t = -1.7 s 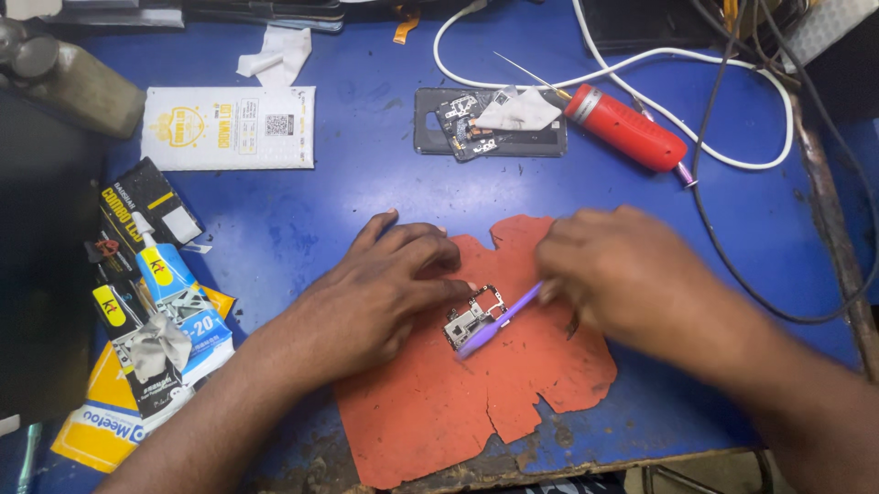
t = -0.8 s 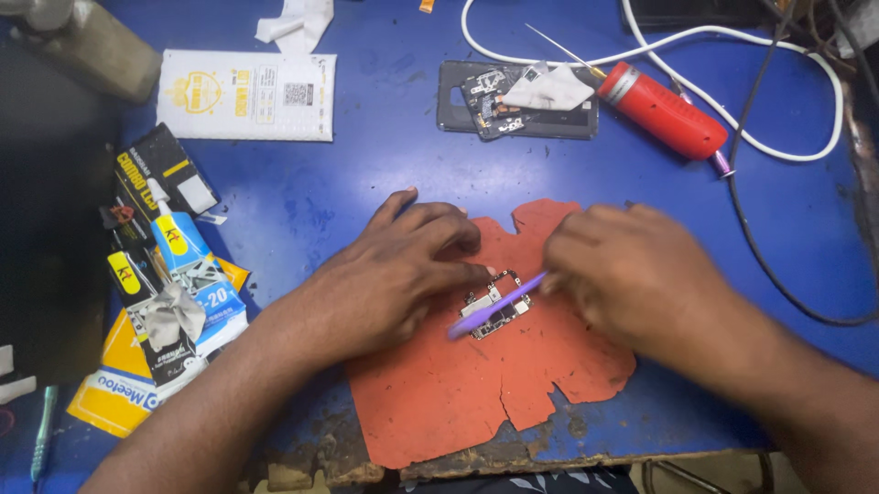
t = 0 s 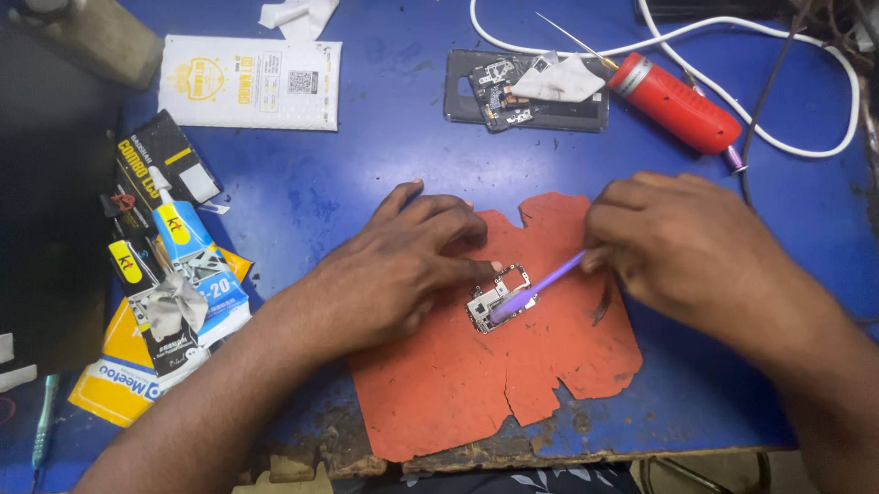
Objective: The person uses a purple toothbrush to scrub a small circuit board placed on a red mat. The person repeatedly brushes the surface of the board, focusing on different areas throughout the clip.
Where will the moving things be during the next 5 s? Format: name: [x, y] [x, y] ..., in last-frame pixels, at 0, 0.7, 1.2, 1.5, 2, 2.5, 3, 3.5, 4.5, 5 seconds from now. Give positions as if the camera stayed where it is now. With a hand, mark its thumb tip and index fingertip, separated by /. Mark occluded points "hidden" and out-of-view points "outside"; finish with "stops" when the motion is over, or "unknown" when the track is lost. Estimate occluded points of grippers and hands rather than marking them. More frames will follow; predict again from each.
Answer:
purple toothbrush: [555, 274] [551, 280] [492, 274] [421, 201] [441, 219] [467, 273] [469, 275] [473, 276] [469, 286] [459, 275]
small circuit board with silver shields: [500, 299] [499, 300] [511, 304] [511, 304] [506, 289] [511, 284] stops
left hand: [439, 293]/[488, 277] [440, 294]/[491, 278] [492, 295]/[533, 242] [451, 251]/[454, 241] [398, 232]/[409, 211] [440, 281]/[439, 268] [436, 282]/[431, 274] [440, 277]/[433, 274] [436, 300]/[438, 286] [438, 287]/[433, 279]
right hand: [574, 267]/[584, 247] [584, 267]/[577, 254] [548, 265]/[546, 247] [573, 258]/[539, 246] [536, 309]/[527, 259] [557, 251]/[548, 232] [559, 247]/[550, 231] [580, 278]/[514, 261] [578, 287]/[508, 263] [567, 285]/[514, 263]

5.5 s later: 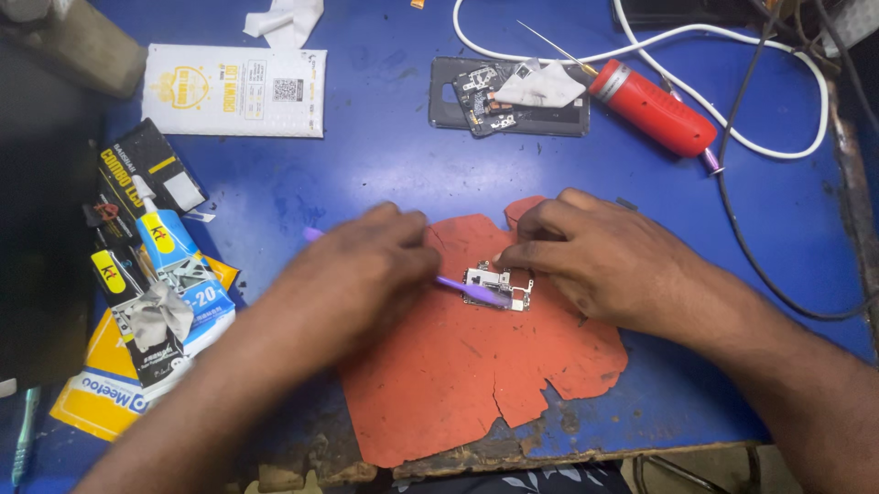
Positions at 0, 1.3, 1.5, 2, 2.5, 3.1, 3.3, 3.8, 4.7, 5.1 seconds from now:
purple toothbrush: [445, 281] [433, 262] [460, 279] [466, 282] [451, 282] [453, 288] [438, 280] [459, 291] [449, 272] [457, 276]
left hand: [423, 287]/[424, 279] [406, 278]/[402, 270] [421, 288]/[432, 278] [419, 288]/[432, 283] [400, 292]/[432, 277] [415, 291]/[427, 279] [405, 290]/[419, 278] [415, 299]/[427, 292] [401, 285]/[421, 280] [412, 284]/[441, 272]
right hand: [563, 289]/[495, 263] [554, 278]/[501, 268] [551, 279]/[501, 267] [547, 274]/[503, 260] [539, 273]/[506, 262] [548, 279]/[501, 264] [554, 282]/[498, 266] [549, 276]/[495, 264] stops

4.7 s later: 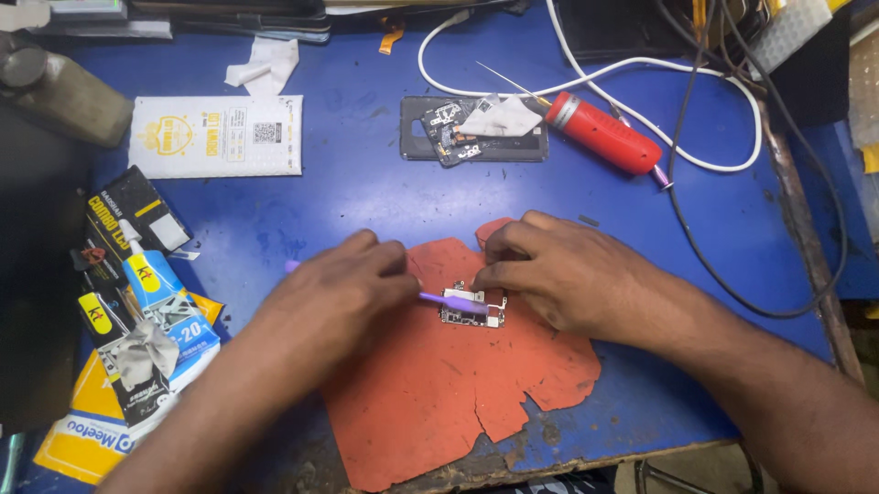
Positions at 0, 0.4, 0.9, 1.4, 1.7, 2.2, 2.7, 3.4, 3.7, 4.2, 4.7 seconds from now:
purple toothbrush: [427, 296] [435, 299] [426, 295] [450, 299] [439, 300] [429, 298] [438, 318] [405, 293] [416, 302] [435, 301] [431, 292]
left hand: [381, 311]/[402, 305] [391, 309]/[420, 296] [387, 307]/[416, 296] [395, 312]/[412, 305] [380, 311]/[408, 298] [382, 314]/[402, 305] [399, 323]/[420, 313] [370, 306]/[392, 293] [372, 311]/[398, 300] [387, 308]/[409, 297] [381, 308]/[415, 293]

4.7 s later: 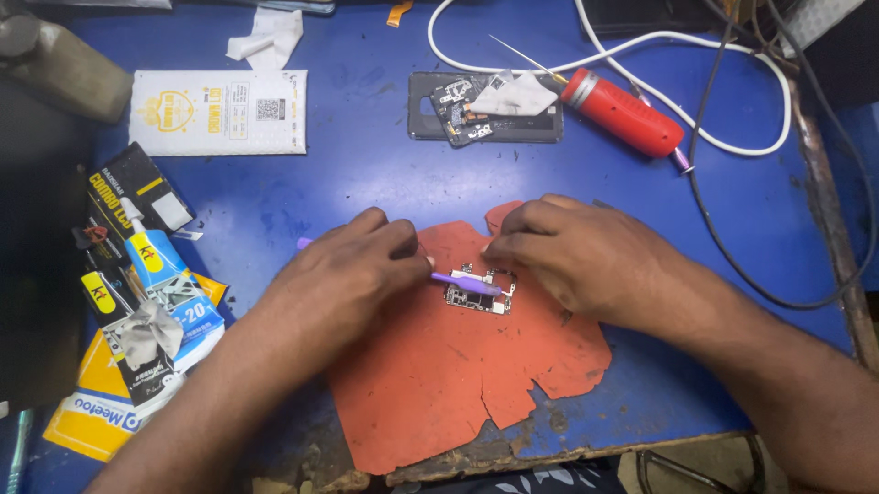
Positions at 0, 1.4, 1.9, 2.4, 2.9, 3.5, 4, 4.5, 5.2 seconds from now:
purple toothbrush: [438, 277] [452, 281] [427, 268] [445, 278] [434, 272] [420, 272] [407, 274] [447, 291] [448, 284]
left hand: [387, 292]/[422, 278] [395, 291]/[423, 274] [384, 284]/[421, 263] [390, 287]/[427, 270] [383, 281]/[416, 266] [371, 279]/[402, 267] [365, 286]/[395, 274] [395, 298]/[415, 286] [405, 289]/[437, 271]

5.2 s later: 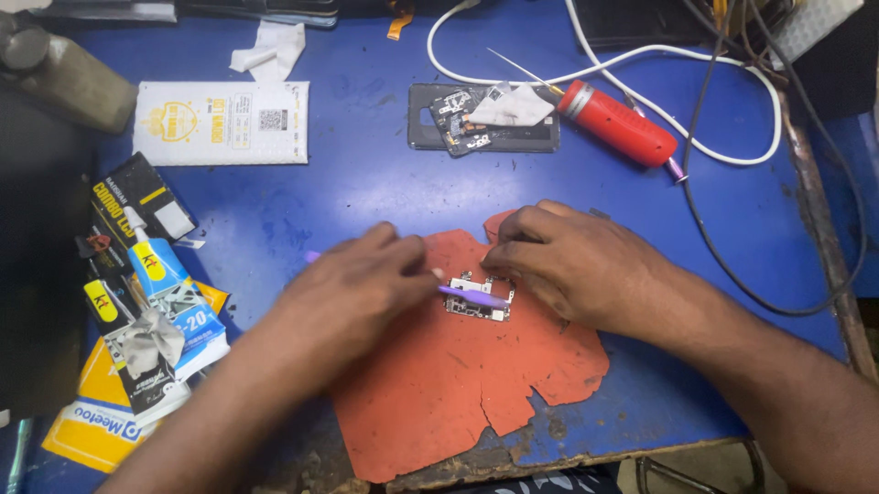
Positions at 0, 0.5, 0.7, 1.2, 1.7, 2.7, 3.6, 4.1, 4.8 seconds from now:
purple toothbrush: [446, 290] [437, 285] [430, 285] [440, 292] [409, 280] [423, 286] [408, 286] [439, 308] [439, 306]
left hand: [404, 295]/[435, 277] [376, 300]/[416, 281] [374, 293]/[413, 278] [395, 295]/[401, 290] [374, 297]/[387, 291] [378, 308]/[399, 293] [361, 299]/[372, 295] [381, 317]/[395, 308] [377, 318]/[403, 303]

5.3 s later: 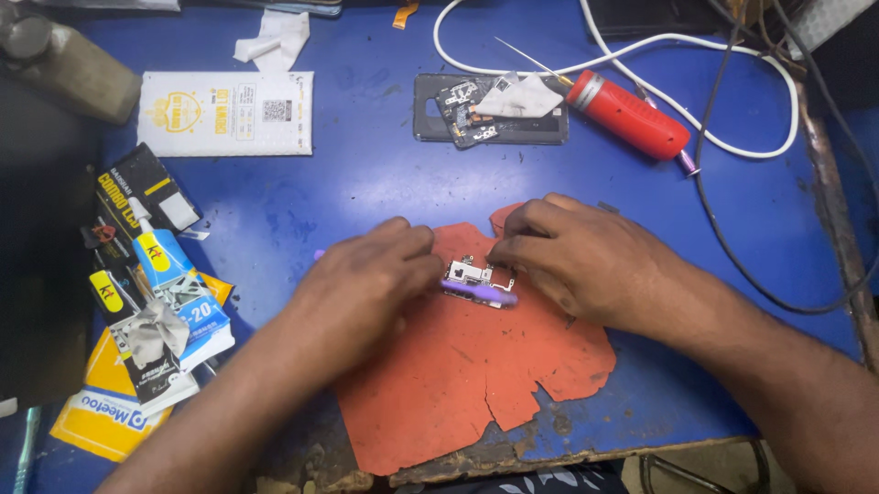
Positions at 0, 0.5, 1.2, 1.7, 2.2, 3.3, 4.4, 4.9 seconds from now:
purple toothbrush: [449, 285] [428, 274] [422, 273] [430, 281] [414, 263] [419, 267] [435, 277] [401, 214]
left hand: [400, 295]/[422, 282] [389, 282]/[409, 273] [376, 273]/[397, 267] [384, 287]/[403, 276] [365, 270]/[378, 266] [385, 275]/[395, 270] [394, 277]/[410, 268] [367, 229]/[395, 208]

